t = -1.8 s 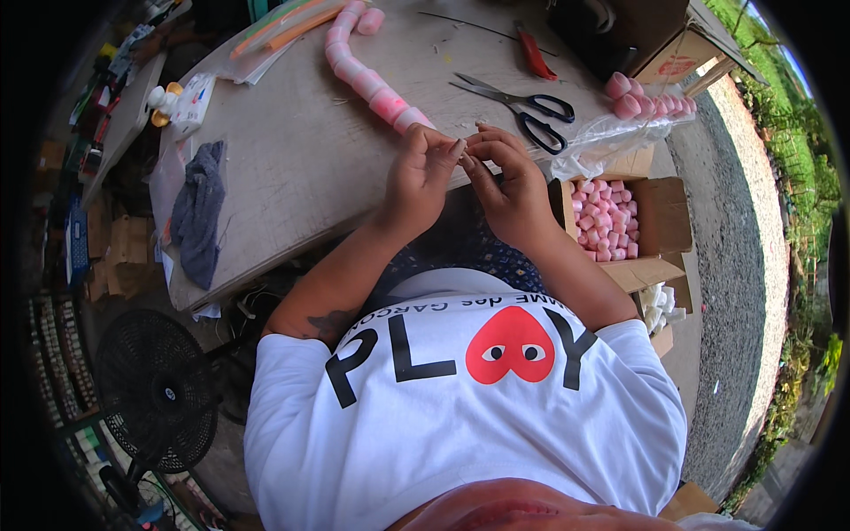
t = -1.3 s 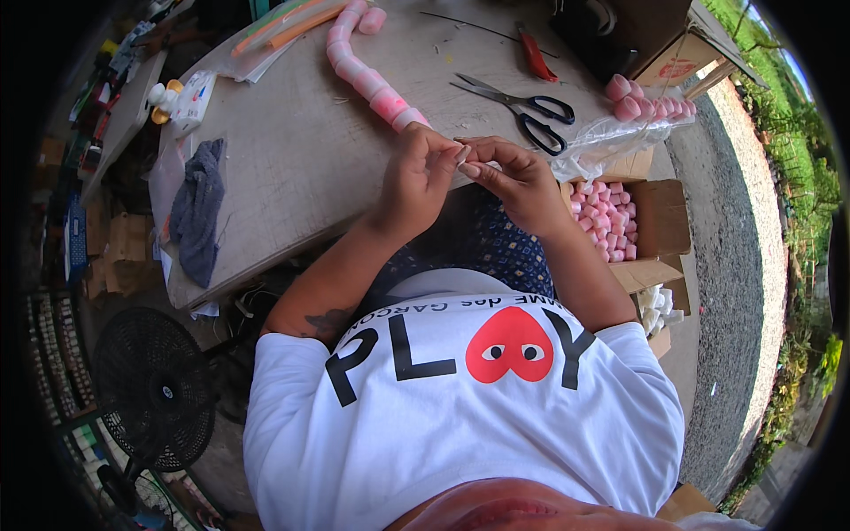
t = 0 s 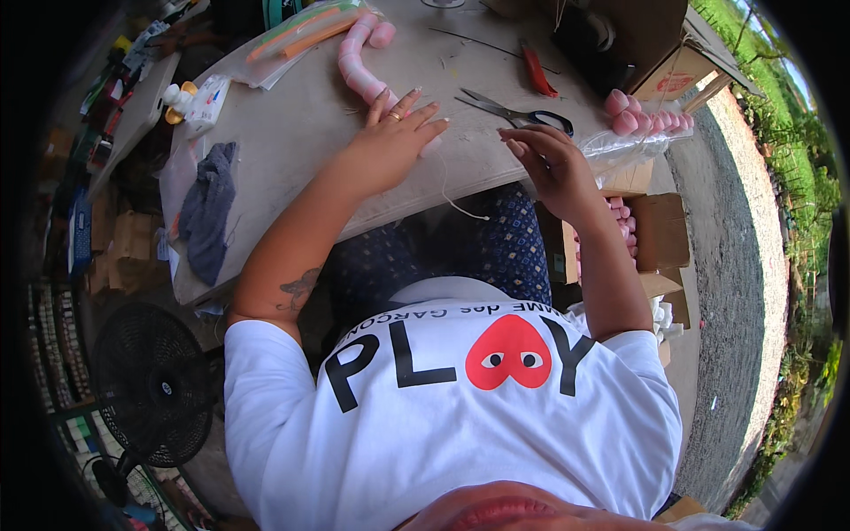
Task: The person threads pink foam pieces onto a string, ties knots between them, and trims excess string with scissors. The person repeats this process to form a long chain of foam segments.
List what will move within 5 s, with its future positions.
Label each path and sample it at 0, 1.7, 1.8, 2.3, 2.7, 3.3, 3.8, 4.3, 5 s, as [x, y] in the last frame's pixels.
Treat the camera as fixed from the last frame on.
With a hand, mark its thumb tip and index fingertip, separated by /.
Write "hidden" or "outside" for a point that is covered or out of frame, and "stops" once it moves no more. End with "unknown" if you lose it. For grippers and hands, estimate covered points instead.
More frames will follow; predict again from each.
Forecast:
black-handled scissors: [515, 117] [545, 139] [543, 143] [519, 106] [507, 111] stops
pale pink foam piece: hidden [429, 137] [429, 138] [430, 131] [445, 145] [438, 154] [443, 153] hidden hidden
left hand: [412, 142]/[438, 117] [449, 160]/[440, 122] [449, 160]/[439, 122] [451, 151]/[441, 116] [461, 167]/[450, 126] [441, 162]/[443, 135] [447, 148]/[441, 145] [477, 168]/[475, 152] [443, 145]/[442, 153]
right hand: [510, 150]/[504, 135] [549, 157]/[542, 136] [549, 156]/[540, 134] [524, 128]/[524, 102] [469, 145]/[466, 125] [461, 157]/[476, 144] [462, 163]/[461, 144] [489, 156]/[489, 147] [453, 161]/[450, 159]

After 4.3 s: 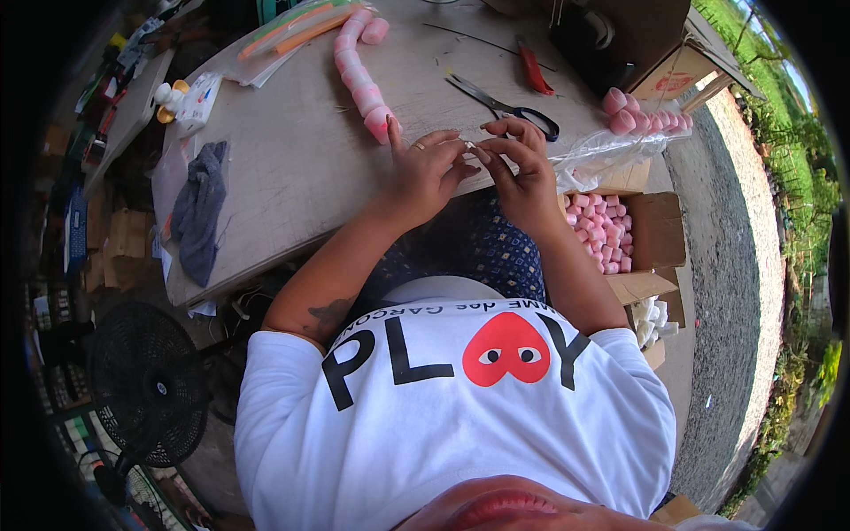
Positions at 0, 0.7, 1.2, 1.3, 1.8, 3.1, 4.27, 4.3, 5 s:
left hand: [468, 168]/[467, 152] [433, 146]/[432, 153] [444, 150]/[431, 152] [444, 151]/[431, 151] [446, 151]/[432, 154] [443, 150]/[430, 157] [441, 151]/[433, 158] stops
right hand: [481, 156]/[481, 147] [443, 162]/[441, 160] [449, 164]/[450, 159] [453, 161]/[448, 162] [454, 166]/[446, 163] [455, 163]/[443, 162] [461, 165]/[452, 153] [461, 164]/[452, 151] [464, 166]/[459, 163]

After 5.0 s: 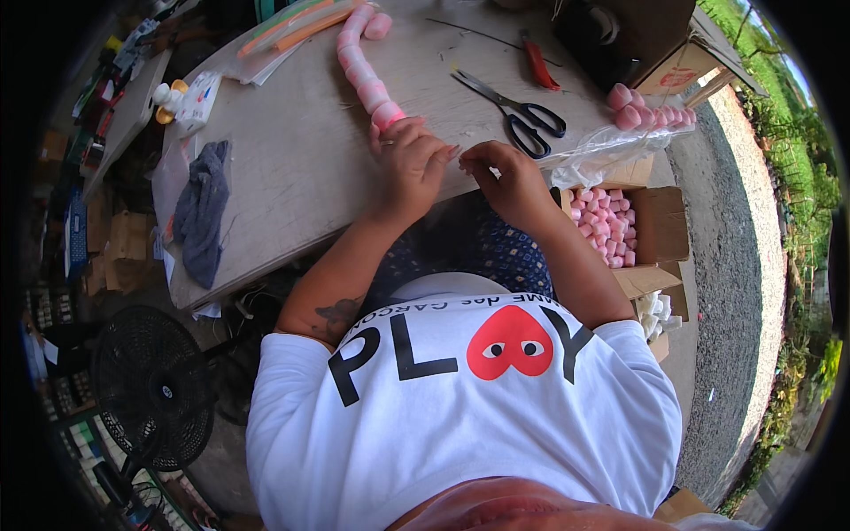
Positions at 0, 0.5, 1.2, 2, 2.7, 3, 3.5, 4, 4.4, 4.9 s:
string of pink foam pieces: [369, 88] [374, 84] [364, 86] [365, 84] [367, 86] [371, 83] [362, 76] [354, 79] stops
black-handled scissors: [509, 108] [509, 108] [505, 107] [634, 110] [608, 129] [491, 129] [458, 186] [474, 111] [487, 109] [517, 125]
pale pink foam piece: hidden [428, 151] [422, 149] [438, 142] [433, 135] [430, 133] [373, 127] [370, 144] [374, 132] [404, 121]
left hand: [452, 151]/[446, 152] [436, 170]/[436, 127] [452, 169]/[436, 128] [456, 149]/[440, 126] [444, 143]/[431, 122] [452, 149]/[433, 127] [400, 123]/[397, 113] [401, 149]/[392, 129] [404, 132]/[395, 124] [428, 137]/[414, 115]
right hand: [473, 163]/[467, 159] [474, 174]/[469, 148] [516, 132]/[516, 107] [600, 137]/[588, 100] [497, 156]/[496, 120] [469, 166]/[471, 137] [456, 216]/[447, 210] [494, 119]/[504, 101] [511, 120]/[508, 102] [539, 154]/[543, 129]

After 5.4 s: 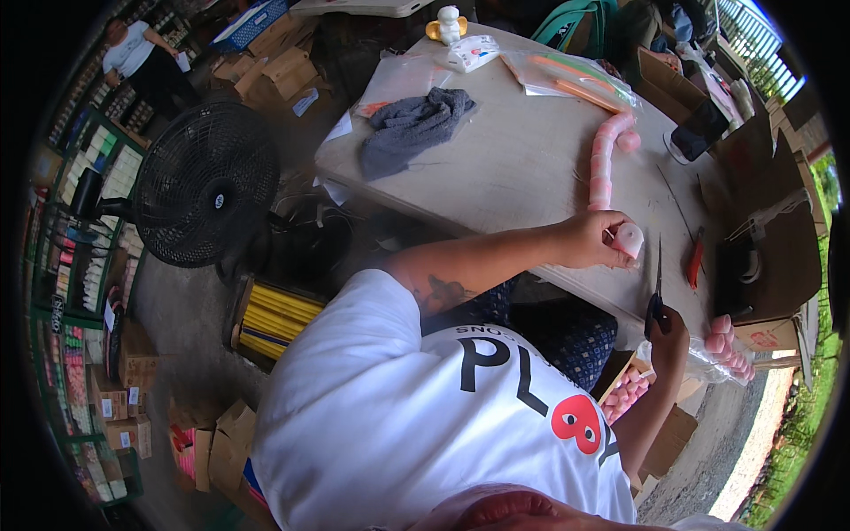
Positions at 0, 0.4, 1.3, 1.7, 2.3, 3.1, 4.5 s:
string of pink foam pieces: [600, 165] [614, 150] [609, 169] [609, 169] [611, 169] [633, 193] [634, 193]
black-handled scissors: [656, 296] [607, 314] [708, 356] [687, 336] [666, 285] stops
pale pink foam piece: [628, 239] [617, 200] [597, 316] hidden hidden hidden hidden
pink foam piece: hidden hidden [603, 218] [603, 218] [605, 221] [618, 241] [626, 239]
left hand: [632, 267]/[637, 245] [612, 181]/[629, 196] [593, 343]/[600, 305] [625, 284]/[647, 280] [584, 219]/[608, 200] [606, 271]/[603, 266] [612, 279]/[615, 274]
right hand: [650, 320]/[658, 312] [588, 349]/[581, 327] [686, 352]/[685, 359] [672, 351]/[681, 346] [603, 278]/[596, 262] [601, 282]/[605, 277] [630, 292]/[635, 288]

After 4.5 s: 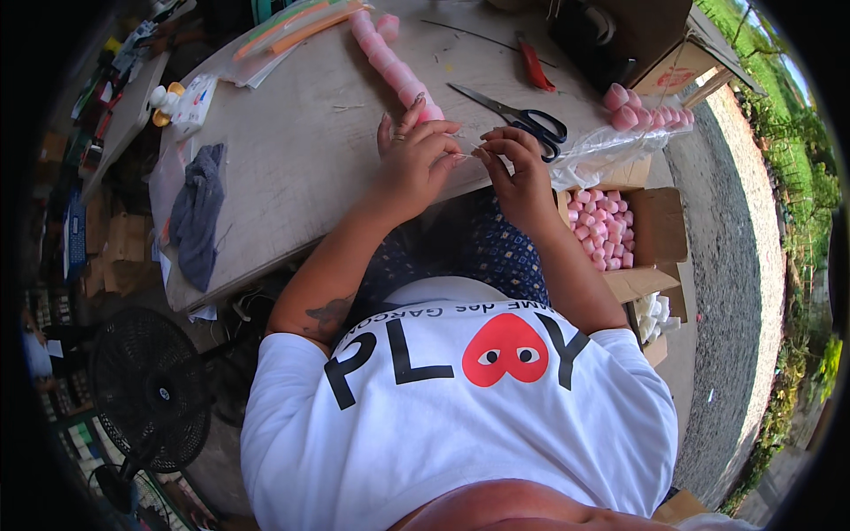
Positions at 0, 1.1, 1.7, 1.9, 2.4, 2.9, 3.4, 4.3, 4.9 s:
pink foam piece: [429, 117] hidden hidden hidden hidden hidden hidden [455, 124] [429, 148]
left hand: [455, 159]/[453, 153] [445, 144]/[444, 150] [444, 144]/[442, 150] [444, 145]/[442, 150] [443, 145]/[435, 148] [444, 143]/[437, 146] [443, 145]/[436, 153] [438, 131]/[465, 111] [445, 171]/[434, 124]
right hand: [482, 155]/[483, 148] [456, 152]/[449, 152] [454, 155]/[451, 155] [456, 159]/[453, 153] [465, 162]/[466, 154] [454, 161]/[452, 142] [467, 162]/[467, 157] [493, 166]/[482, 146] [549, 150]/[550, 140]

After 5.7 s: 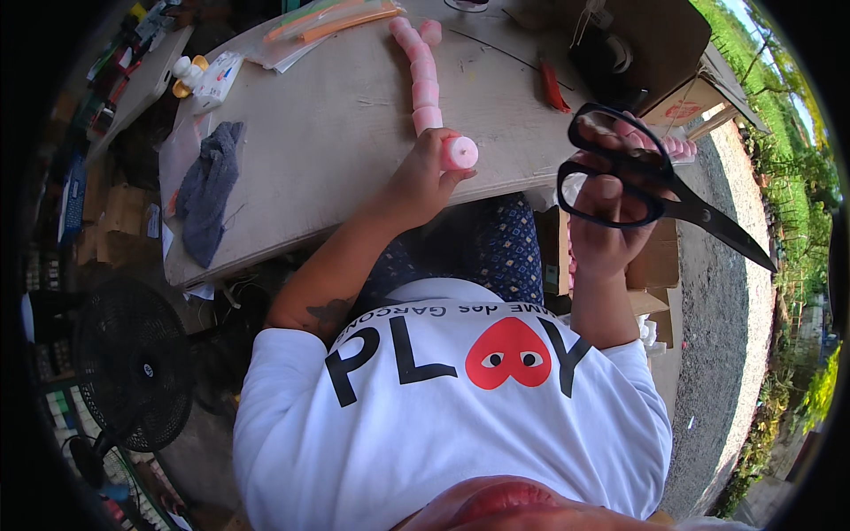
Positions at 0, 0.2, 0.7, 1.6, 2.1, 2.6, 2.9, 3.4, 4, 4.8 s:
string of pink foam pieces: [424, 77] [420, 77] [421, 75] [422, 63] [423, 69] [428, 69] [423, 71] [399, 100] [385, 109] [424, 120]
black-handled scissors: [657, 190] [652, 175] [630, 164] [450, 184] [485, 190] [606, 165] [539, 120] [535, 109] stops
pink foam piece: [460, 153] [456, 149] [453, 143] [398, 111] [395, 109] hidden hidden hidden hidden hidden
left hand: [467, 168]/[457, 133] [466, 165]/[456, 132] [463, 161]/[453, 129] [389, 103]/[417, 98] [422, 117]/[424, 103] [494, 171]/[504, 130] [374, 142]/[375, 138] [397, 184]/[401, 179] [369, 206]/[373, 203] [432, 195]/[428, 190]
right hand: [524, 181]/[543, 143] [550, 171]/[569, 138] [513, 171]/[527, 138] [466, 193]/[440, 220] [480, 205]/[483, 214] [592, 190]/[598, 176] [553, 138]/[559, 124] [446, 87]/[404, 71] [421, 74]/[382, 66] [448, 205]/[436, 183]

